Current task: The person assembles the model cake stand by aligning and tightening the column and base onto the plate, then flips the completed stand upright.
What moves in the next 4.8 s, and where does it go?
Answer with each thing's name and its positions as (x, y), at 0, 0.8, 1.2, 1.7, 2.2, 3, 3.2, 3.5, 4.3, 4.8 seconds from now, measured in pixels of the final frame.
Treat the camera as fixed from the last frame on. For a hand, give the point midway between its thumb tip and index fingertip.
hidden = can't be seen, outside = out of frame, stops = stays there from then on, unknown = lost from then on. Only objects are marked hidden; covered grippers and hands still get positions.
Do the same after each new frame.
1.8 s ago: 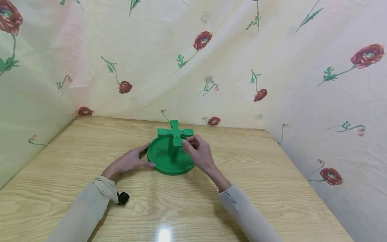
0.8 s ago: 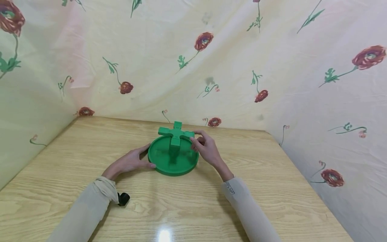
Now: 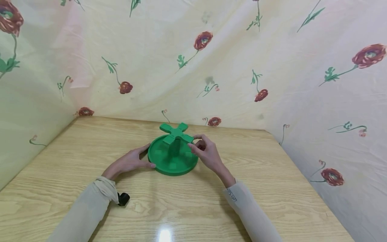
right hand: (197, 142) (193, 146) (198, 139) (198, 131) (196, 131) (197, 137) (196, 139) (195, 142) (193, 145) (192, 147)

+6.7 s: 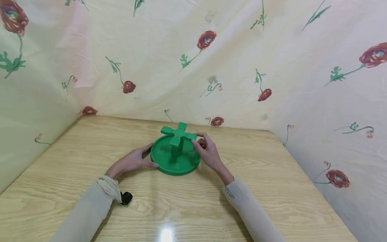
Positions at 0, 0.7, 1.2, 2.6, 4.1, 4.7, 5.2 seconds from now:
right hand: (199, 138) (199, 142) (196, 144) (201, 130) (199, 142) (199, 144) (196, 145)

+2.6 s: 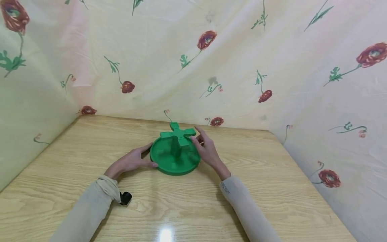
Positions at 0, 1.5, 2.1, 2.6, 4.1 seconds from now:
right hand: (200, 131) (198, 144) (197, 146) (195, 147) (197, 144)

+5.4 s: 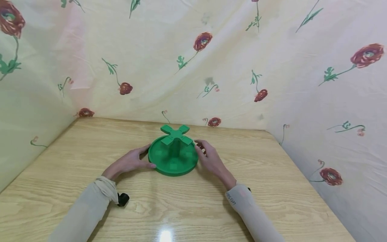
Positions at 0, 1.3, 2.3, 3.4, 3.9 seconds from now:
green cross-shaped base: (176, 134) (176, 134) (175, 116) hidden hidden
round green plate with column: (174, 157) (174, 156) (185, 142) (184, 145) hidden
left hand: (160, 154) (160, 155) (167, 137) (167, 139) unknown
right hand: (201, 144) (200, 157) (216, 138) (217, 146) unknown

